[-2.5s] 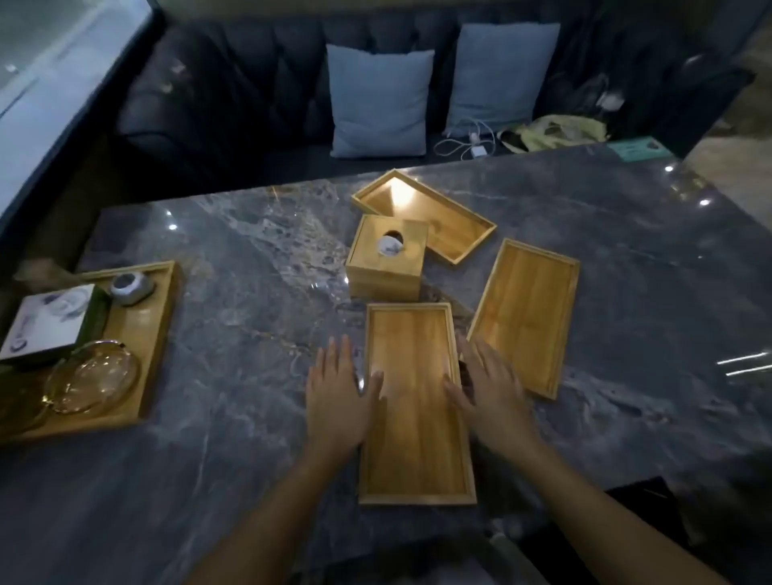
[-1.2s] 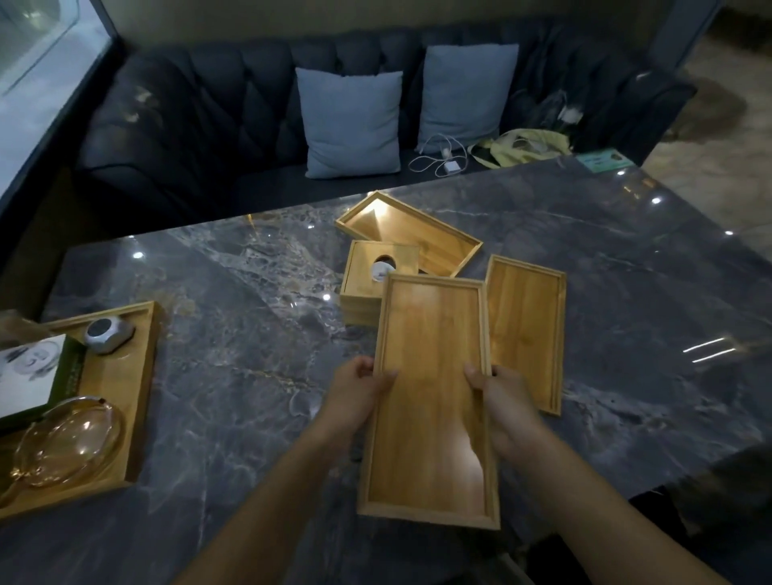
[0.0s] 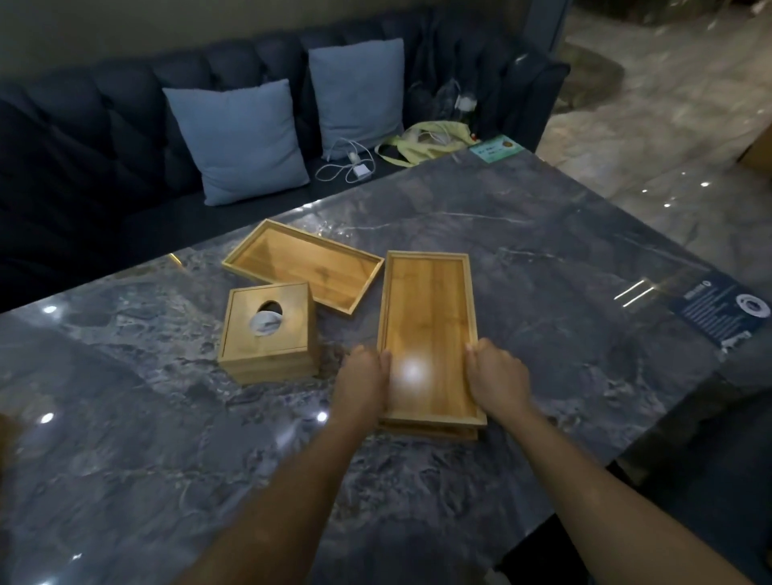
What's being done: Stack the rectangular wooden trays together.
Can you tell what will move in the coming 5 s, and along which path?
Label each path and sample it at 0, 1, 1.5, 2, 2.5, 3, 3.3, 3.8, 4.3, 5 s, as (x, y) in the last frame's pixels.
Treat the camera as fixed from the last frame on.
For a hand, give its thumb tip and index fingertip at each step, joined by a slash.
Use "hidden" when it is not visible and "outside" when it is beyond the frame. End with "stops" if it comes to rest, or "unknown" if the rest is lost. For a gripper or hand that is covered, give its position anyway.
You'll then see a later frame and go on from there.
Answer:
rectangular wooden tray: (304, 264) (304, 264) (304, 264) (304, 264) (304, 264) (305, 264) (298, 263) (291, 153) (376, 247) (441, 298)
left hand: (385, 342)/(377, 360) (381, 428)/(384, 420) (372, 423)/(383, 411) (371, 430)/(379, 396) (251, 213)/(248, 215) (249, 250)/(224, 250) (229, 253)/(228, 260) (197, 136)/(199, 145) (311, 289)/(311, 284) (409, 303)/(407, 307)
right hand: (470, 340)/(476, 358) (470, 446)/(469, 421) (476, 446)/(472, 429) (473, 415)/(463, 385) (370, 233)/(375, 240) (337, 266)/(372, 270) (352, 262)/(361, 270) (386, 150)/(381, 153) (489, 216)/(488, 226) (462, 278)/(464, 262)

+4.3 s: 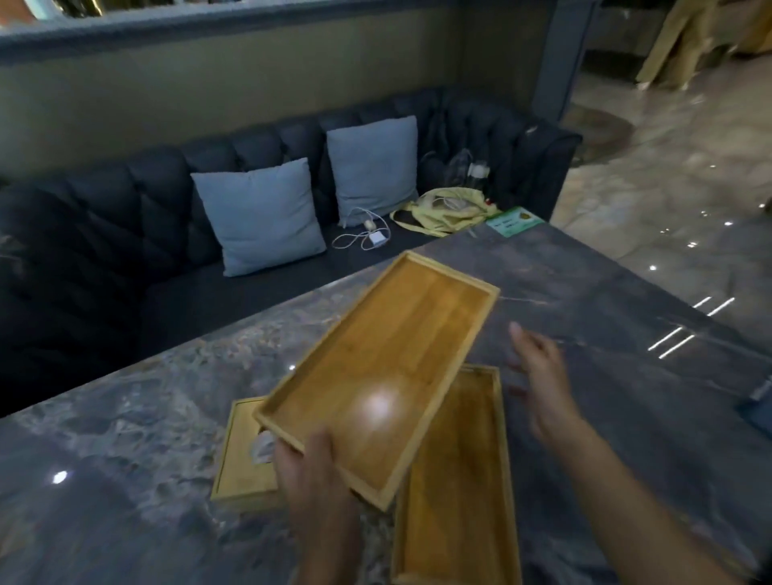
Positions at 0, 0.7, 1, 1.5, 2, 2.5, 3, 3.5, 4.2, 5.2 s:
rectangular wooden tray: (386, 372) (462, 433) (457, 420) (450, 447) (454, 460) (455, 464) (455, 462) (458, 464) (457, 462) (425, 396)
left hand: (313, 425)/(314, 417) (425, 445)/(423, 437) (414, 424)/(414, 417) (405, 456)/(389, 489) (406, 490)/(397, 510) (407, 583)/(406, 543) (400, 574)/(405, 554) (395, 573)/(403, 556) (394, 463)/(396, 459) (372, 384)/(372, 358)
right hand: (511, 325)/(510, 330) (486, 406)/(486, 383) (509, 439)/(510, 477) (500, 467)/(504, 480) (503, 481)/(511, 495) (492, 583)/(491, 502) outside/(514, 577) outside/(517, 576) (535, 481)/(532, 478) (472, 399)/(462, 375)

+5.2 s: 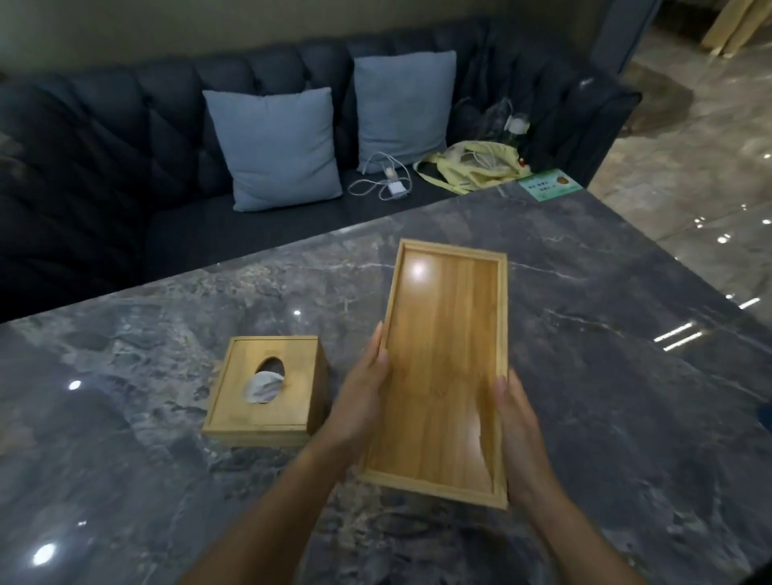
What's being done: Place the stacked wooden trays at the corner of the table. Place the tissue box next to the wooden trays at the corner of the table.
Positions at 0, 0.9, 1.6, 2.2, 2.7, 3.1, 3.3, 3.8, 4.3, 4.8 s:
rectangular wooden tray: (443, 364) outside (30, 579) (32, 572) outside outside outside outside outside outside
left hand: (387, 344)/(391, 317) outside outside outside outside outside outside outside (76, 459)/(65, 432) (243, 386)/(261, 388)
right hand: (492, 375)/(483, 348) (60, 520)/(61, 501) (55, 545)/(81, 511) (111, 559)/(100, 553) (71, 560)/(66, 552) (54, 568)/(50, 572) (57, 567)/(53, 566) (54, 560)/(64, 542) (125, 427)/(118, 430) (297, 381)/(320, 372)

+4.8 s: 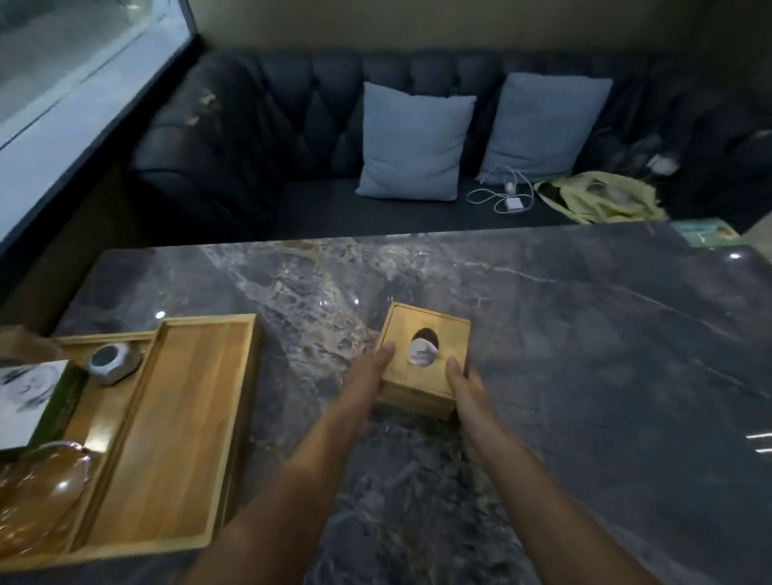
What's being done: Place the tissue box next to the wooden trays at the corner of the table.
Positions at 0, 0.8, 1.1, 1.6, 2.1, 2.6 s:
wooden tissue box: (422, 358) (1, 466) outside outside outside outside
left hand: (398, 345)/(404, 352) outside outside outside outside outside
right hand: (445, 354)/(453, 353) (17, 456)/(40, 411) outside outside outside outside

